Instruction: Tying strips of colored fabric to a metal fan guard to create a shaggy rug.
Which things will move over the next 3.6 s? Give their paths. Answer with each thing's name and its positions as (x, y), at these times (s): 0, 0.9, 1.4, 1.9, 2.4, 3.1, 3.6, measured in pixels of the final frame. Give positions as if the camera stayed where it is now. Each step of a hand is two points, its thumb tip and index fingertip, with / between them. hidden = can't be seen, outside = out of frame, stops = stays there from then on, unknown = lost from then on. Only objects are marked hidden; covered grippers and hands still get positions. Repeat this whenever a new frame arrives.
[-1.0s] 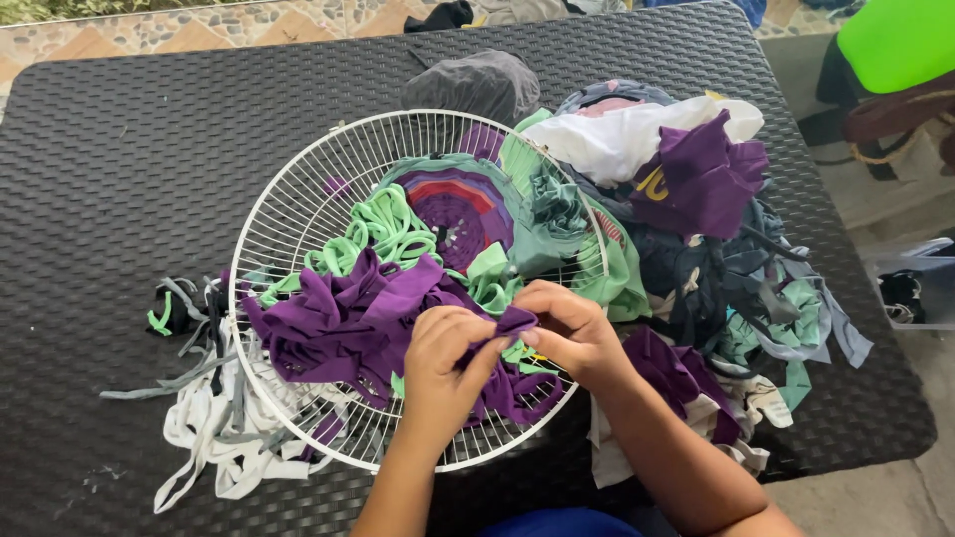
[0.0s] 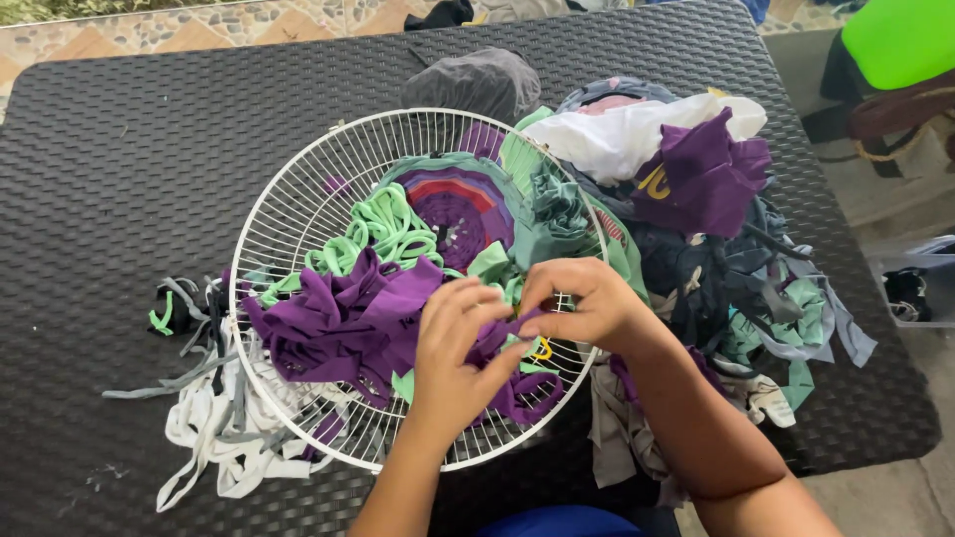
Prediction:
purple fabric strip: (510, 327) (510, 329) (483, 306) (490, 309) (499, 311) (483, 300) (503, 307)
yellow-handled scissors: (540, 348) (540, 348) (540, 348) (523, 289) (528, 255) (526, 285) (525, 276)
left hand: (519, 327)/(505, 311) (504, 341)/(506, 326) (480, 322)/(485, 315) (521, 366)/(521, 354) (495, 326)/(487, 308) (479, 311)/(483, 306) (497, 328)/(497, 320)
right hand: (527, 336)/(532, 319) (508, 313)/(521, 310) (534, 317)/(539, 310) (554, 316)/(558, 304) (582, 295)/(579, 289) (535, 325)/(535, 313) (515, 315)/(524, 235)

